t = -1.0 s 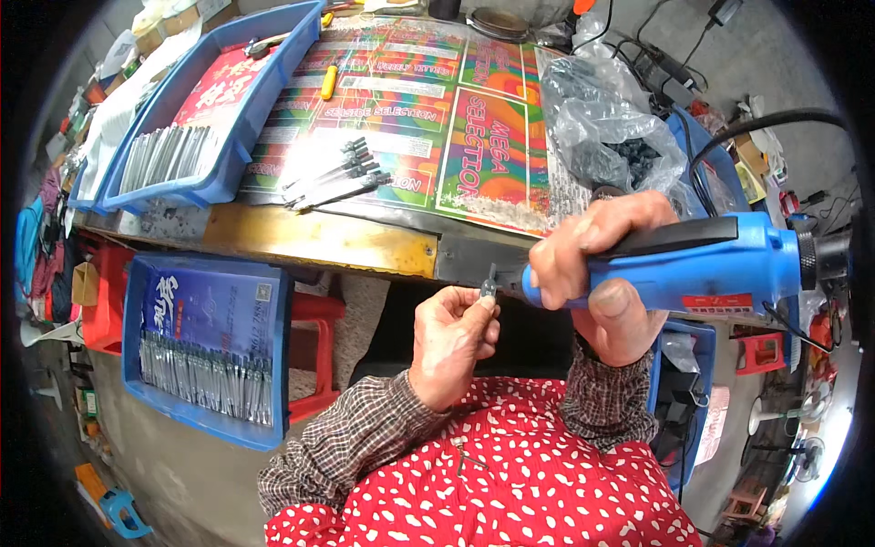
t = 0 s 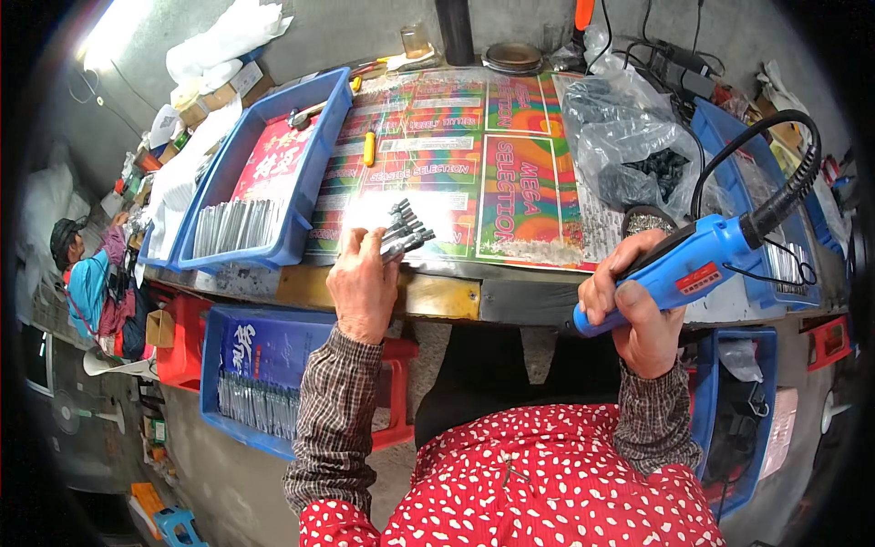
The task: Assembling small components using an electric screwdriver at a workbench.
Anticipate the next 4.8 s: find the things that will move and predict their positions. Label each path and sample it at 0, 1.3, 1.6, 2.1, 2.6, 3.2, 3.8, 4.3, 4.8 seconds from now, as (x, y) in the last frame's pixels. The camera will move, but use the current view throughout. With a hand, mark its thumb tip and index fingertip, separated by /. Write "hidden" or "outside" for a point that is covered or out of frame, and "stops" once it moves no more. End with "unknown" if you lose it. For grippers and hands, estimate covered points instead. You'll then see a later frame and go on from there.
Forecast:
blue electric screwdriver: (670, 273) (659, 258) (655, 256) (656, 251) (653, 252) (654, 250) (652, 258) (646, 267) (653, 268)
bunch of black-tipped metal strips: (402, 238) (373, 251) (378, 266) (236, 386) (239, 391) (240, 389) (245, 386) hidden hidden
bunch of black-tipped metal strips: (390, 217) (390, 217) (390, 217) (390, 217) (390, 217) (390, 217) (390, 217) (390, 217) (413, 211)
left hand: (392, 258)/(380, 229) (428, 238)/(420, 232) (371, 286)/(366, 267) (232, 381)/(227, 377) (229, 390)/(226, 381) (231, 387)/(229, 381) (238, 389)/(230, 378) (370, 268)/(363, 241) (419, 224)/(402, 201)
right hand: (614, 283)/(627, 251) (639, 244)/(633, 230) (640, 241)/(633, 229) (639, 236)/(633, 225) (634, 235)/(629, 225) (637, 235)/(630, 224) (634, 244)/(629, 226) (620, 262)/(623, 243) (633, 249)/(631, 233)

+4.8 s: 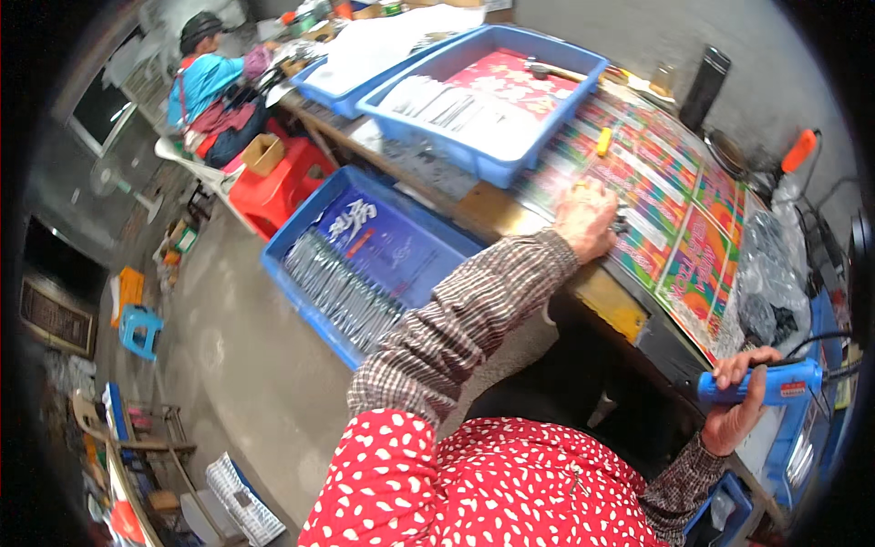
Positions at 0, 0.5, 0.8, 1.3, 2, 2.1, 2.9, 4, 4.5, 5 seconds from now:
bunch of black-tipped metal strips: (610, 219) (586, 209) (582, 215) (532, 244) (304, 241) (306, 240) (294, 247) (296, 247) (294, 246) hidden
left hand: (606, 232)/(606, 204) (615, 241)/(613, 214) (618, 228)/(617, 215) (523, 254)/(522, 241) (299, 236)/(298, 227) (297, 235)/(298, 229) (285, 237)/(287, 228) (286, 235)/(287, 232) (284, 236)/(287, 229) (295, 253)/(291, 238)

